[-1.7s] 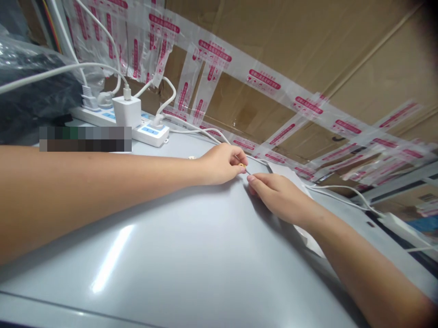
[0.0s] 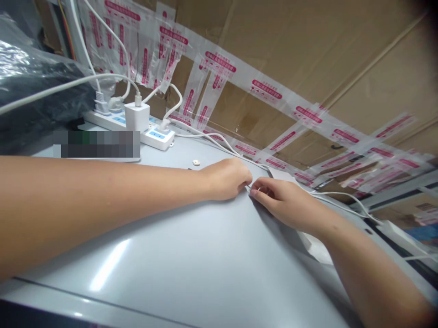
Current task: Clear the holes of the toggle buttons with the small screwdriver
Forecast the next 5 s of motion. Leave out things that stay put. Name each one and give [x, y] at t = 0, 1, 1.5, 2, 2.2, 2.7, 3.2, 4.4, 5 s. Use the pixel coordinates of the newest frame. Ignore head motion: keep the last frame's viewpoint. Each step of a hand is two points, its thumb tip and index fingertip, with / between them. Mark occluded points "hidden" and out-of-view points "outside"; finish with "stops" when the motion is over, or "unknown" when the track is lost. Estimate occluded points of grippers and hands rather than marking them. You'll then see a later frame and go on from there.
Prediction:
small screwdriver with purple and red handle: [260, 193] [267, 206] [267, 206] [267, 206] [248, 181] [273, 184] stops
left hand: [243, 185]/[239, 195] [239, 186]/[237, 194] [238, 186]/[236, 194] [241, 180]/[243, 189] [239, 176]/[242, 181] [244, 175]/[253, 177] [243, 171]/[250, 173] [251, 180]/[248, 184] [253, 180]/[246, 182]

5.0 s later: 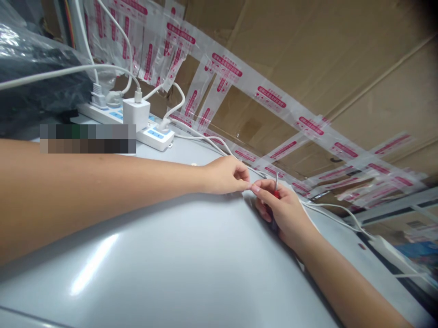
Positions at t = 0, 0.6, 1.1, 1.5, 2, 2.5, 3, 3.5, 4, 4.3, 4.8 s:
small screwdriver with purple and red handle: [276, 197] [278, 200] [275, 200] [274, 199] [274, 201] [275, 202] [275, 203] [277, 204] [274, 207] [274, 212] [276, 211]
small yellow toggle button: hidden [244, 177] [250, 182] [250, 183] [251, 185] [253, 185] [255, 183] [255, 184] [251, 186] hidden hidden
left hand: [254, 189]/[246, 189] [244, 181]/[253, 181] [248, 180]/[252, 183] [248, 182]/[253, 185] [252, 185]/[253, 185] [253, 189]/[253, 189] [255, 186]/[254, 186] [253, 187]/[255, 188] [251, 192]/[254, 194] [250, 196]/[244, 202] [254, 199]/[245, 196]
right hand: [251, 186]/[254, 190] [253, 186]/[257, 191] [251, 190]/[256, 194] [252, 191]/[254, 195] [251, 190]/[252, 195] [249, 189]/[251, 195] [252, 186]/[251, 193] [254, 186]/[251, 192] [254, 185]/[253, 194] [250, 192]/[253, 200] [254, 191]/[257, 202]

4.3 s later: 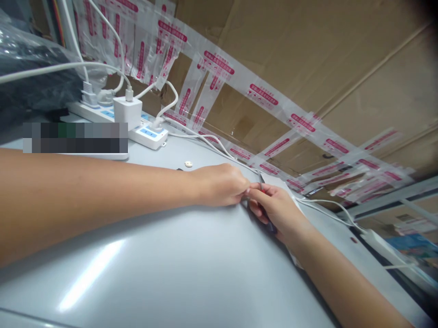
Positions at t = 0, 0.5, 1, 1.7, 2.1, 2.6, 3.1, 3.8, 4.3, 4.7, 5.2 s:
small screwdriver with purple and red handle: [265, 208] [267, 207] [267, 206] [269, 207] [274, 205] [273, 208] [269, 209] [268, 210] [269, 210] [268, 209] [318, 190]
small yellow toggle button: hidden hidden hidden hidden [248, 183] [248, 185] [244, 189] hidden hidden hidden [289, 196]
left hand: [242, 193]/[236, 199] [246, 196]/[238, 193] [242, 196]/[238, 195] [248, 198]/[239, 191] [229, 187]/[234, 189] [230, 188]/[228, 193] [244, 195]/[237, 193] [248, 194]/[245, 194] [247, 196]/[241, 193] [247, 200]/[239, 195] [235, 193]/[229, 193]
right hand: [242, 189]/[245, 197] [246, 188]/[249, 199] [245, 188]/[249, 198] [246, 187]/[249, 196] [248, 185]/[248, 189] [248, 186]/[250, 191] [246, 188]/[247, 197] [245, 189]/[251, 198] [245, 191]/[252, 200] [246, 191]/[252, 201] [289, 201]/[299, 207]

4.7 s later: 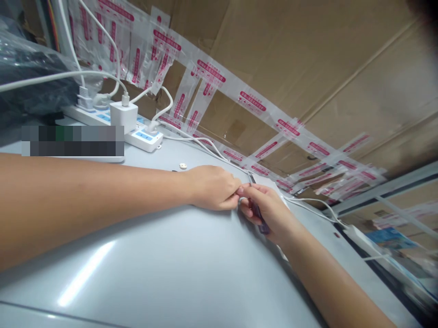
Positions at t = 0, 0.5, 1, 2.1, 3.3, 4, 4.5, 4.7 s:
small screwdriver with purple and red handle: [256, 207] [299, 189] [310, 254] [307, 213] [241, 179] [225, 187] stops
small yellow toggle button: hidden [275, 195] [283, 238] hidden hidden hidden hidden hidden
small white toggle button: [183, 166] [183, 166] [183, 166] [183, 166] [205, 163] [213, 172] [217, 173] [219, 173]
left hand: [238, 199]/[230, 194] [226, 193]/[221, 192] [226, 194]/[221, 195] [209, 151]/[207, 156] [201, 167]/[207, 166] [217, 176]/[219, 173] [220, 180]/[221, 174] [220, 180]/[222, 173]
right hand: [236, 190]/[242, 200] [275, 199]/[283, 204] [288, 246]/[288, 246] [284, 205]/[282, 215] [238, 178]/[232, 193] [225, 192]/[218, 202] [224, 193]/[221, 207] [226, 191]/[223, 209]

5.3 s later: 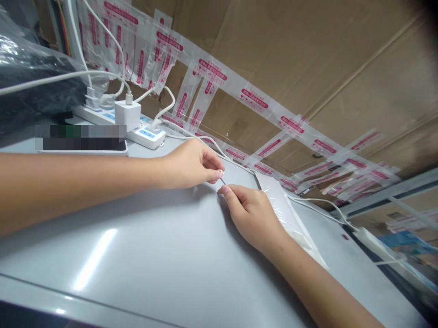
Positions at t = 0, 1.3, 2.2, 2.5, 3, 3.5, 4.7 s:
small screwdriver with purple and red handle: [224, 184] [222, 185] [245, 187] [244, 186] [239, 189] [242, 189] [252, 186]
left hand: [219, 180]/[223, 174] [215, 177]/[215, 179] [225, 182]/[223, 184] [223, 181]/[221, 185] [221, 185]/[216, 189] [221, 184]/[216, 189] [227, 186]/[219, 178]
right hand: [223, 189]/[235, 210] [223, 191]/[229, 208] [228, 178]/[226, 189] [227, 179]/[224, 189] [222, 184]/[225, 198] [222, 184]/[223, 192] [230, 178]/[232, 187]

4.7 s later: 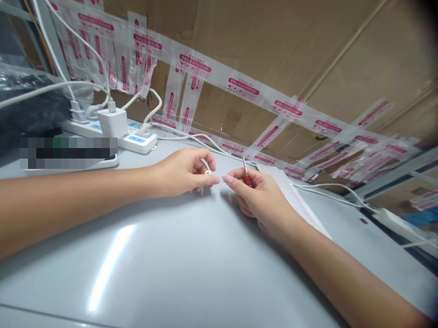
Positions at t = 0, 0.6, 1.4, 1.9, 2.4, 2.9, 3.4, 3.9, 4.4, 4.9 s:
small white toggle button: [207, 172] [209, 178] [216, 181] [213, 177] [213, 177] [211, 175] [212, 176] [216, 179] [219, 180] [220, 180]
left hand: [221, 183]/[214, 177] [210, 181]/[216, 177] [216, 186]/[215, 188] [216, 180]/[218, 180] [214, 180]/[217, 176] [213, 179]/[216, 175] [215, 182]/[216, 171] [217, 184]/[218, 178] [218, 185]/[222, 181] [222, 184]/[225, 180]
right hand: [223, 175]/[229, 184] [223, 176]/[229, 184] [218, 180]/[222, 189] [221, 176]/[226, 184] [222, 179]/[225, 185] [222, 183]/[226, 187] [221, 185]/[225, 189] [221, 186]/[224, 190] [220, 182]/[223, 189] [221, 181]/[220, 187]

